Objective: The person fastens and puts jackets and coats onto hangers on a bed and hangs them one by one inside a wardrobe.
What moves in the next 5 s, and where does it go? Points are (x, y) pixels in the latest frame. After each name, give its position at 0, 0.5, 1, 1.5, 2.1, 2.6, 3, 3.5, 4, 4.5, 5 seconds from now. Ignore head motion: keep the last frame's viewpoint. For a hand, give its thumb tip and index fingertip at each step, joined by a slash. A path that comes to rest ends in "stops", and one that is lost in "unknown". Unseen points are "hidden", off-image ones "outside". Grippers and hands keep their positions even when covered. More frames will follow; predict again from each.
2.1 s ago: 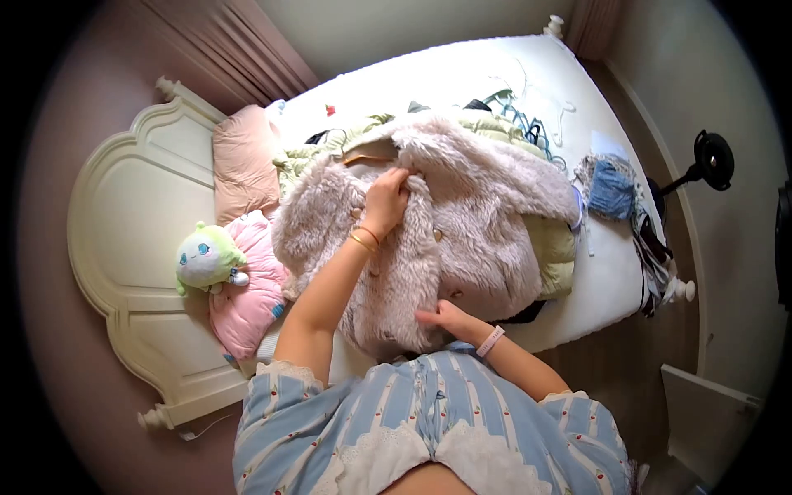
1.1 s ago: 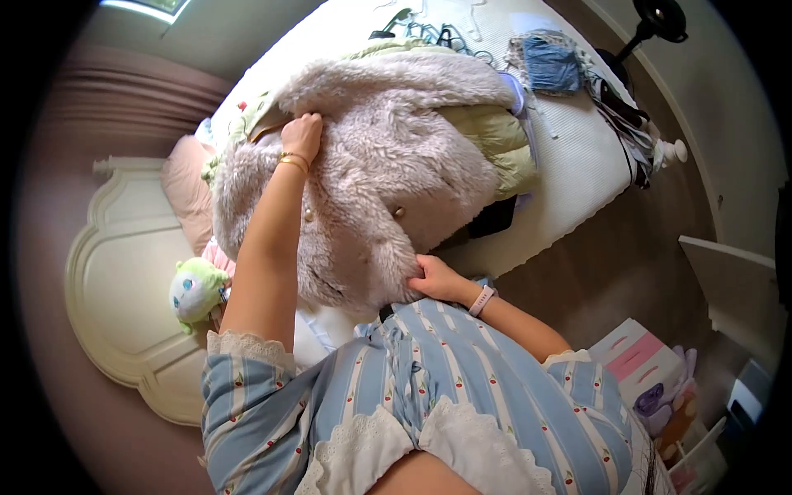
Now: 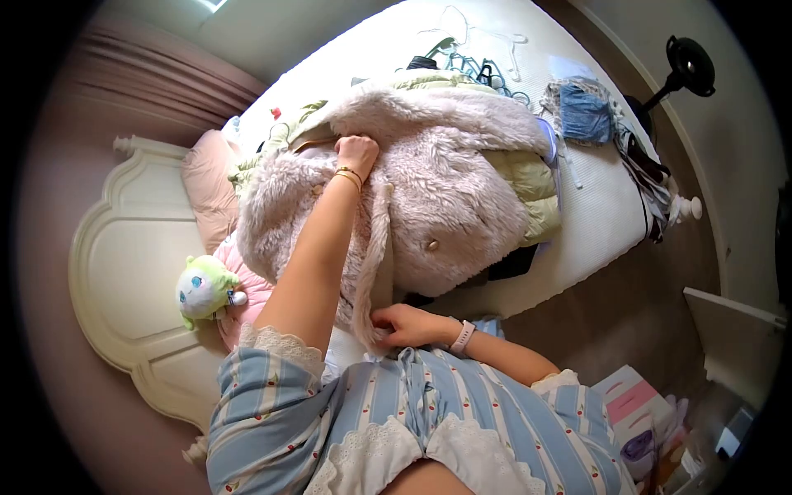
pale pink fur coat: (396, 198) (385, 201) (385, 233) (397, 253) (362, 254) (358, 259) (365, 259) (364, 265) (364, 263) stops
wooden hanger with metal hook: (309, 144) (297, 145) (290, 222) (291, 239) (296, 225) (294, 230) (299, 228) (299, 236) stops
left hand: (362, 148)/(360, 152) (339, 158)/(338, 157) (355, 256)/(353, 248) (362, 268)/(362, 255) (368, 249)/(365, 243) (360, 254)/(361, 240) (374, 245)/(372, 236) (366, 264)/(373, 249) (378, 254)/(378, 258) (370, 254)/(373, 247) (380, 255)/(374, 250)
right hand: (383, 343)/(372, 330) (449, 315)/(453, 309) (363, 274)/(358, 256) (368, 270)/(370, 259) (375, 236)/(377, 233) (379, 247)/(382, 247) (388, 247)/(386, 241) (384, 254)/(386, 252) (387, 255)/(387, 242) (395, 254)/(390, 247) (394, 253)/(391, 239)

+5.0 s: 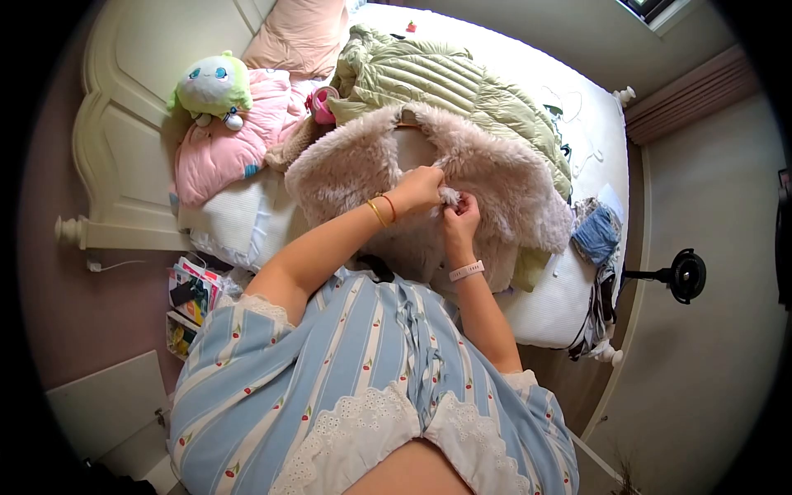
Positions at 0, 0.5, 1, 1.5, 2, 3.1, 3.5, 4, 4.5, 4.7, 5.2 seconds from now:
pale pink fur coat: (423, 188) (426, 187) (432, 207) (406, 263) (216, 318) (146, 381) (135, 403) (144, 454) hidden hidden hidden
wooden hanger with metal hook: (406, 125) (406, 125) (400, 137) (369, 220) (133, 281) (113, 409) (100, 417) (130, 494) hidden hidden hidden
left hand: (440, 194)/(437, 187) (422, 166)/(426, 158) (386, 141)/(388, 137) (345, 202)/(346, 184) (136, 327)/(115, 294) (141, 399)/(133, 403) (119, 431)/(124, 438) outside outside outside outside
right hand: (446, 202)/(452, 191) (454, 207)/(455, 199) (475, 281)/(474, 278) (434, 256)/(442, 234) (112, 282)/(151, 255) (115, 403)/(108, 385) (100, 352)/(95, 352) (105, 433)/(107, 435) unknown

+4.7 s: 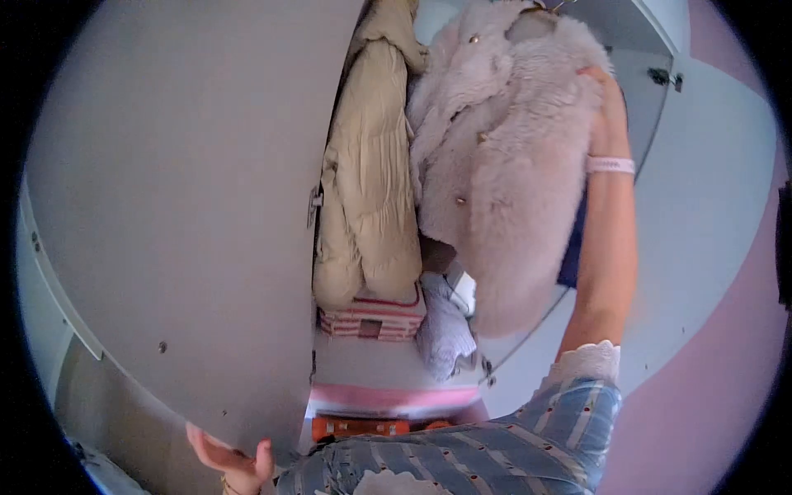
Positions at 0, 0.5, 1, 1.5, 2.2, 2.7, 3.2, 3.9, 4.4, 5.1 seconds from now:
pale pink fur coat: (514, 167) (459, 112) (477, 120) (477, 120) hidden hidden hidden hidden hidden hidden
wooden hanger with metal hook: (542, 11) (500, 9) (483, 18) hidden hidden hidden hidden hidden hidden hidden
white wardrobe door: (186, 223) (177, 181) (191, 225) (190, 257) hidden hidden hidden hidden hidden hidden
left hand: (254, 442)/(192, 429) (234, 430)/(192, 436) (234, 432)/(191, 444) (255, 446)/(220, 444) unknown
right hand: (581, 72)/(569, 61) (516, 18)/(517, 20) (448, 131)/(453, 113) (375, 380)/(382, 375) outside unknown

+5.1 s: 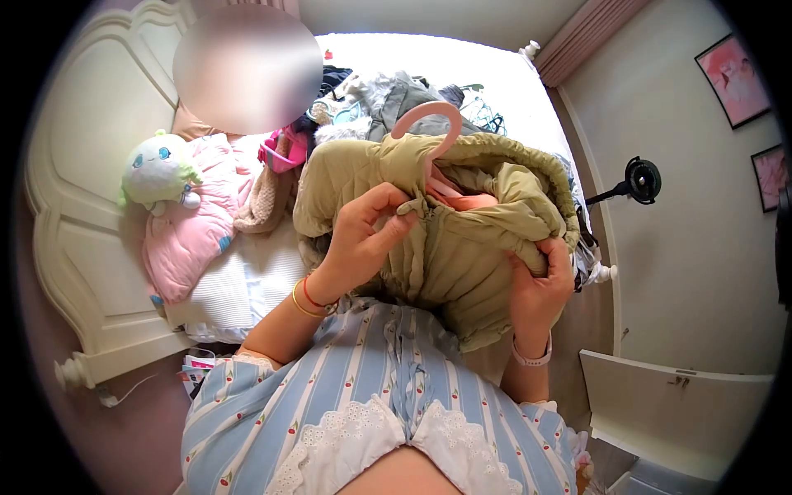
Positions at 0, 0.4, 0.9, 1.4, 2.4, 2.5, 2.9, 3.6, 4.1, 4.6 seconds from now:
light green puffer coat: (445, 235) (451, 237) (430, 263) (428, 263) (379, 177) (355, 144) (379, 100) (411, 165) (401, 166) (408, 134)
orange and white puffer jacket: (468, 200) (454, 239) (429, 288) (425, 287) (366, 103) (352, 32) (532, 20) (434, 156) (350, 162) (350, 162)
pink plastic hanger: (429, 155) (406, 209) (373, 277) (369, 280) (311, 54) outside hidden hidden hidden hidden
left hand: (406, 215)/(407, 218) (409, 261)/(424, 266) (382, 306)/(396, 264) (386, 308)/(402, 272) (352, 246)/(359, 241) (327, 224)/(331, 220) (399, 92)/(396, 95) (299, 159)/(295, 164) (248, 219)/(252, 229) (334, 294)/(326, 303)
right hand: (518, 256)/(532, 246) (506, 285)/(520, 280) (485, 316)/(501, 315) (478, 314)/(496, 313) (472, 152)/(498, 130) (481, 95)/(510, 71) (566, 82)/(565, 81) (514, 186)/(513, 190) (503, 177)/(510, 175) (425, 263)/(432, 267)

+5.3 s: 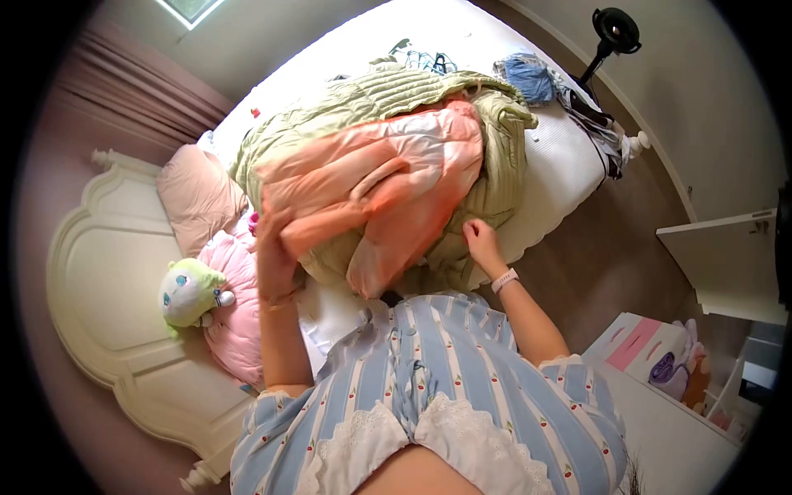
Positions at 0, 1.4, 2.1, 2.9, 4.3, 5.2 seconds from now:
orange and white puffer jacket: (384, 192) (387, 25) (330, 81) (263, 150) (280, 228) (356, 165)
left hand: (282, 218)/(284, 208) (247, 130)/(238, 63) (238, 220)/(252, 205) (139, 335)/(136, 315) (220, 279)/(211, 251) (338, 169)/(320, 151)

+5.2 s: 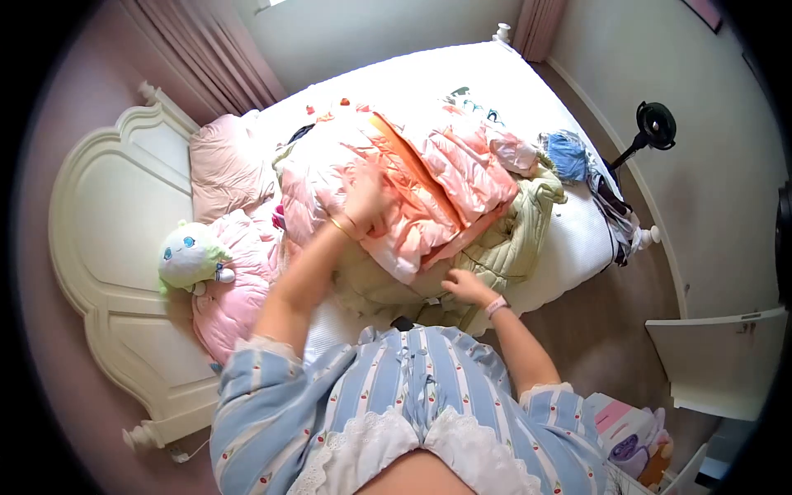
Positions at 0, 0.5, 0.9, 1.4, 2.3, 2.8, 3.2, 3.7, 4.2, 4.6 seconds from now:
orange and white puffer jacket: (402, 192) (394, 185) (389, 198) (385, 202) (384, 204) (384, 203) (381, 210) (374, 218) (380, 210) (379, 208)
left hand: (387, 190)/(375, 168) (410, 274)/(406, 249) (341, 287)/(341, 282) (376, 298)/(365, 279) (417, 267)/(421, 267) (393, 302)/(395, 307) (359, 297)/(366, 295) (384, 294)/(386, 287) (385, 294)/(390, 293) (386, 298)/(391, 299)
right hand: (442, 283)/(448, 277) (475, 220)/(470, 226) (461, 241)/(459, 241) (459, 266)/(454, 269) (441, 271)/(438, 268) (442, 275)/(443, 278) (445, 283)/(444, 288) (409, 277)/(404, 279) (422, 283)/(419, 288) (425, 283)/(421, 289)

